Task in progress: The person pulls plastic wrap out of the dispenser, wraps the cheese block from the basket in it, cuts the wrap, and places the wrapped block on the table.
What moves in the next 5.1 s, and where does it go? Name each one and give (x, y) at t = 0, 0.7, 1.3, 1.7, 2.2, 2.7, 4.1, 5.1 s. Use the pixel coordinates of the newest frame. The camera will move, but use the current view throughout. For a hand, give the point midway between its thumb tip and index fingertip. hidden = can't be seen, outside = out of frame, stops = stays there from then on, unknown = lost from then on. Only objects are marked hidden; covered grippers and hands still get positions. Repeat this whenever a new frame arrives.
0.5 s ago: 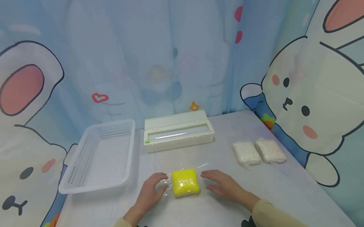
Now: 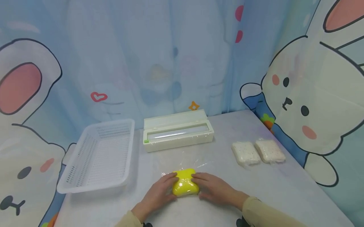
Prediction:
yellow cheese block in plastic wrap: (185, 183) (184, 180) (182, 166) (182, 161) (182, 158) (181, 157) (180, 154) (181, 153)
left hand: (188, 186) (185, 180) (181, 161) (180, 154) (180, 154) (180, 152) (179, 153) (182, 155)
right hand: (205, 186) (203, 179) (200, 158) (201, 152) (201, 147) (201, 150) (203, 149) (200, 151)

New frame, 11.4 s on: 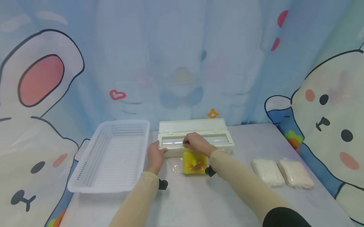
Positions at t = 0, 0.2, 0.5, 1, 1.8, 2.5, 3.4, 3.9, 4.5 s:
green slide cutter of the wrap dispenser: (185, 145) (189, 145) (193, 144) (195, 144) (201, 143) (214, 143) (218, 142) (227, 141) (230, 142)
right hand: (194, 144) (198, 144) (202, 144) (204, 144) (210, 144) (222, 143) (226, 143) (235, 142) (239, 142)

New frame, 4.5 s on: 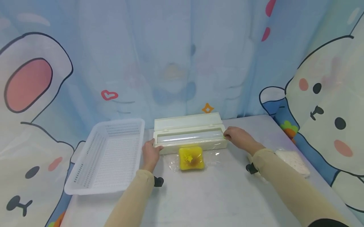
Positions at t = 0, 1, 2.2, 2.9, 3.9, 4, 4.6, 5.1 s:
left hand: (170, 141) (169, 144) (186, 165) (187, 164) (190, 160) stops
right hand: (234, 137) (232, 142) (221, 163) (221, 158) (213, 157) stops

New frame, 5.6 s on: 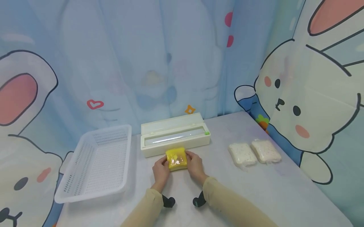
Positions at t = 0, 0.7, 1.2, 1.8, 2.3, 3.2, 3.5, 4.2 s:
yellow cheese block in plastic wrap: (177, 159) (179, 158) (180, 158) (180, 156) (187, 170) (186, 171) (188, 170) (185, 173)
left hand: (178, 157) (180, 154) (180, 154) (181, 149) (195, 156) (194, 169) (197, 168) (194, 171)
right hand: (196, 152) (200, 153) (201, 154) (200, 155) (196, 182) (201, 168) stops

